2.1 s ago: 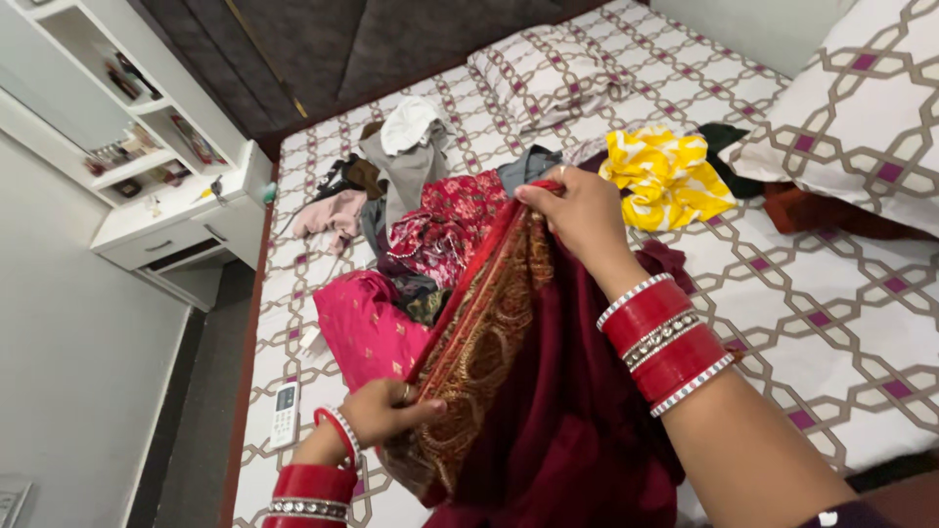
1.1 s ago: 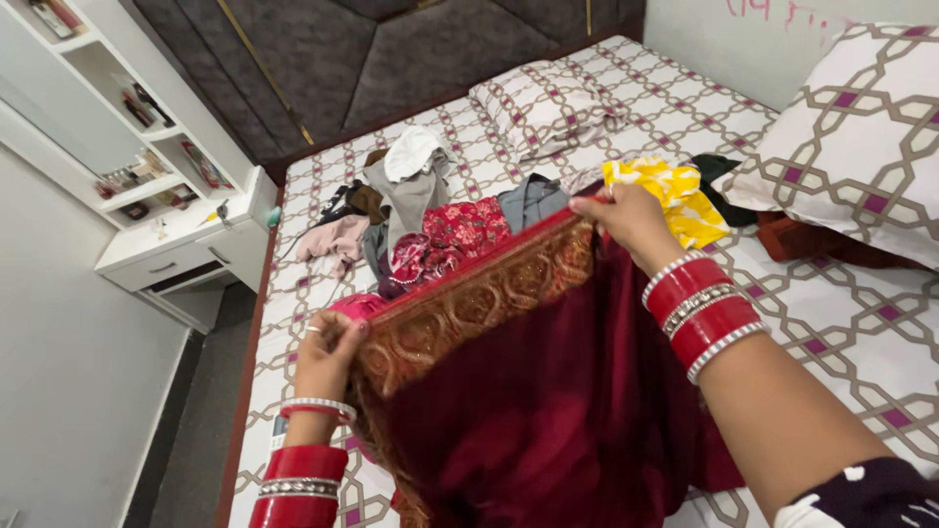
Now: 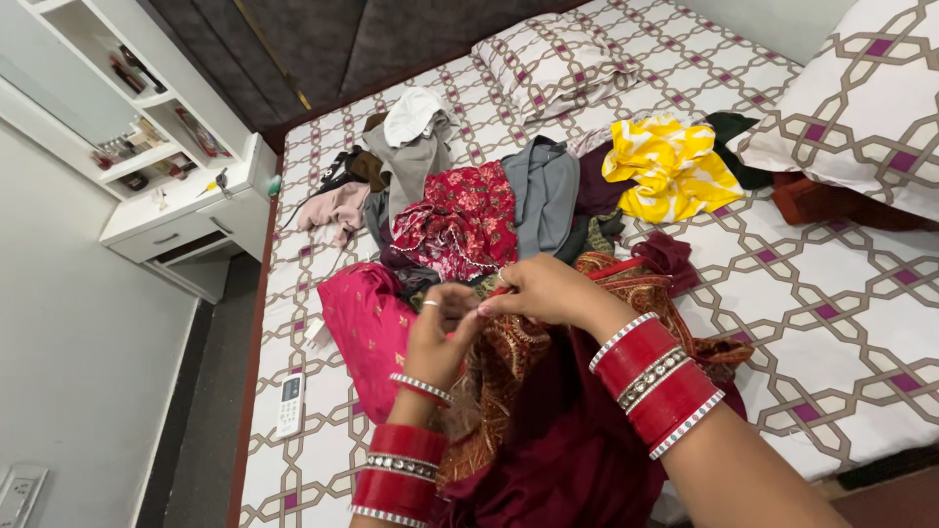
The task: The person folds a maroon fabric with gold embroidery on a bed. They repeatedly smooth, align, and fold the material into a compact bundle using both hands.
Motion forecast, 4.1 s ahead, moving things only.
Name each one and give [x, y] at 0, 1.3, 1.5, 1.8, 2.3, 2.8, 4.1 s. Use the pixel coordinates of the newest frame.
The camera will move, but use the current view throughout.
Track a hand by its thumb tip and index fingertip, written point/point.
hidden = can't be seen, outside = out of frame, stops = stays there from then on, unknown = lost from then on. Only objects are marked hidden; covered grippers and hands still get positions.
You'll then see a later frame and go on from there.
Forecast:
maroon fabric with gold embroidered border: [558, 411] [569, 309] [565, 323] [551, 326] [553, 414] [539, 370] [535, 411]
left hand: [475, 312]/[465, 300] [428, 323]/[436, 320] [394, 300]/[398, 306] [391, 277]/[376, 273] [456, 279]/[449, 268] [410, 342]/[409, 338] [336, 280]/[346, 294]
right hand: [487, 311]/[503, 302] [565, 49]/[577, 61] [573, 81]/[593, 92] [571, 91]/[586, 101] [472, 314]/[450, 272] [503, 217]/[509, 219] [452, 74]/[471, 89]

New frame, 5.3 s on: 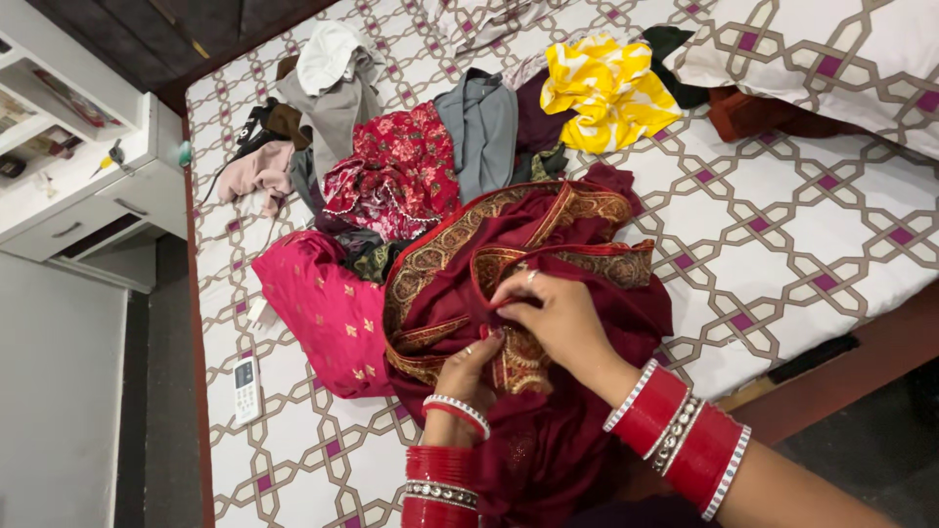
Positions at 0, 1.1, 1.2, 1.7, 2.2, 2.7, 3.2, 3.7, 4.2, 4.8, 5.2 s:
maroon fabric with gold embroidered border: [521, 352] [536, 354] [535, 354] [529, 361] [534, 359] [538, 365] [543, 367] [555, 373] [525, 218] [383, 116] outside
left hand: [493, 335]/[503, 333] [499, 316]/[495, 313] [498, 314]/[495, 314] [498, 306]/[500, 311] [487, 287]/[500, 291] [515, 278]/[514, 254] [549, 277]/[549, 261] [490, 230]/[495, 214] [346, 33]/[368, 28] outside unknown
right hand: [505, 312]/[501, 302] [516, 311]/[515, 305] [520, 303]/[520, 303] [517, 336]/[506, 308] [530, 294]/[503, 274] [530, 255]/[511, 236] [599, 208]/[580, 197] [584, 176]/[575, 175] outside outside outside

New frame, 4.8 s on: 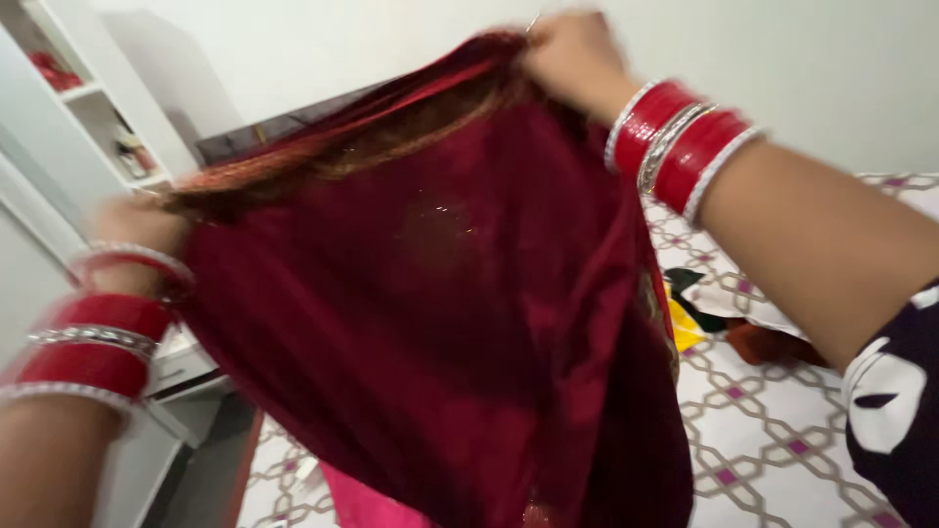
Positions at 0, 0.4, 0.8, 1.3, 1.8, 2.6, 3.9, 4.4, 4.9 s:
maroon fabric with gold embroidered border: [462, 279] [254, 270] [439, 284] [500, 440] [495, 439] [489, 438] [506, 419] [527, 413] [503, 450]
right hand: [518, 77]/[528, 67] [426, 116]/[430, 94] [542, 58]/[547, 47] [493, 298]/[495, 286] [495, 371]/[488, 340] [515, 336]/[510, 315] [503, 299]/[505, 305] [519, 292]/[529, 290] [465, 359]/[470, 334]

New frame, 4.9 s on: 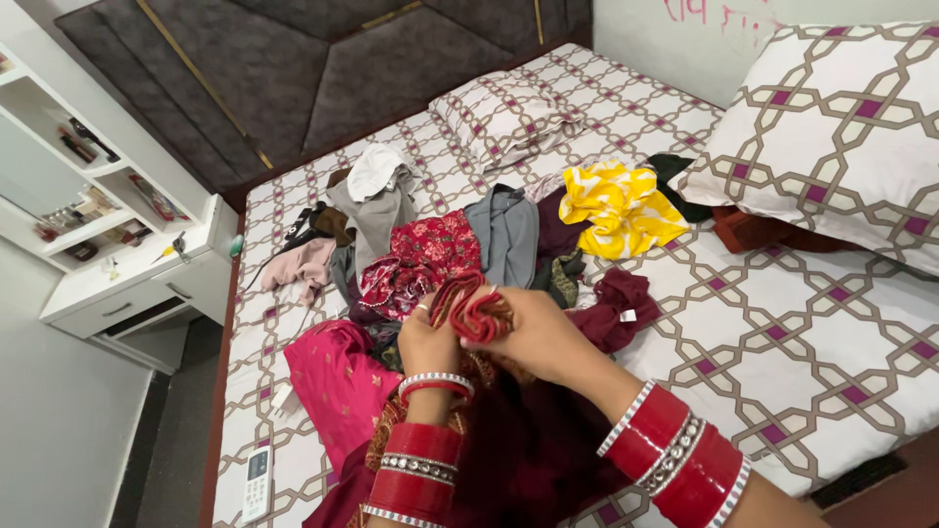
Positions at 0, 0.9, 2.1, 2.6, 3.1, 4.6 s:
maroon fabric with gold embroidered border: [521, 425] [534, 386] [538, 393] [545, 385] [537, 383] [549, 389]
left hand: [460, 301]/[454, 293] [474, 348]/[447, 334] [495, 376]/[494, 367] [482, 349]/[475, 351] [464, 355]/[451, 347] [472, 398]/[495, 376]
right hand: [470, 332]/[473, 300] [542, 244]/[546, 216] [550, 241]/[552, 217] [549, 249]/[543, 224] [558, 239]/[555, 212] [580, 205]/[587, 183]

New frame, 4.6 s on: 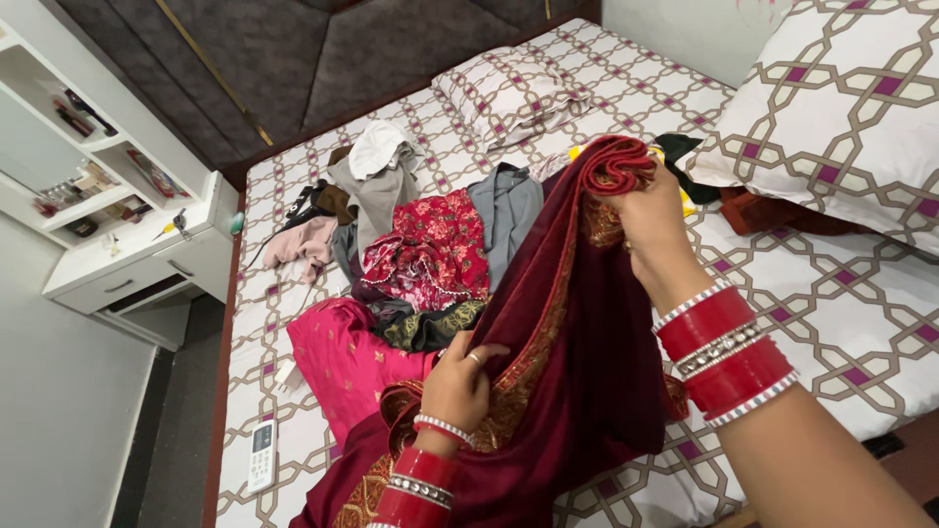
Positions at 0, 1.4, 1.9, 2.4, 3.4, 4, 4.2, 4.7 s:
maroon fabric with gold embroidered border: [558, 367] [557, 362] [557, 365] [563, 369] [551, 372] [518, 371] [526, 365] [531, 386]
left hand: [479, 375]/[502, 354] [501, 372]/[488, 343] [507, 334]/[508, 321] [514, 352]/[504, 348] [500, 350]/[487, 347] [382, 313]/[391, 313] [400, 274]/[402, 282] [478, 257]/[485, 251]
right hand: [593, 182]/[601, 159] [572, 168]/[577, 148] [547, 183]/[551, 161] [561, 185]/[568, 162] [566, 167]/[575, 147] [575, 219]/[571, 195] [558, 244]/[547, 216] [497, 310]/[491, 221]

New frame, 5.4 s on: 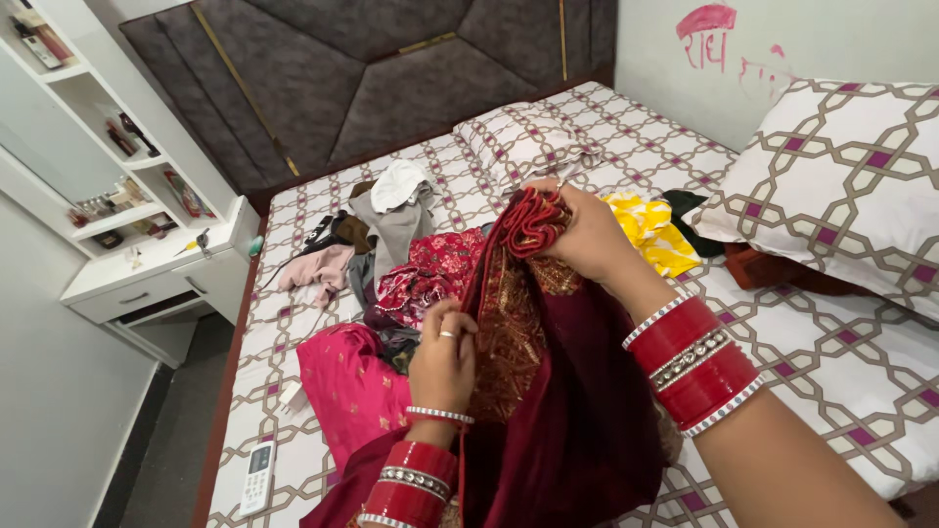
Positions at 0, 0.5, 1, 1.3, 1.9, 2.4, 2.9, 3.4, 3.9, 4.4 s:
maroon fabric with gold embroidered border: [543, 389] [549, 403] [554, 417] [542, 425] [551, 411] [553, 411] [552, 408] [556, 408] [528, 387] [541, 350]
left hand: [463, 331]/[463, 318] [509, 373]/[490, 359] [511, 372]/[514, 358] [493, 365]/[494, 361] [550, 391]/[531, 359] [497, 369]/[491, 358] [492, 387]/[490, 380] [479, 365]/[456, 341] [403, 322]/[402, 315] [435, 246]/[424, 248]
right hand: [520, 247]/[523, 197] [532, 258]/[539, 210] [529, 270]/[539, 218] [527, 274]/[536, 221] [534, 277]/[539, 226] [534, 280]/[538, 225] [535, 270]/[550, 219] [535, 276]/[542, 223] [552, 255]/[563, 204] [598, 172]/[661, 113]

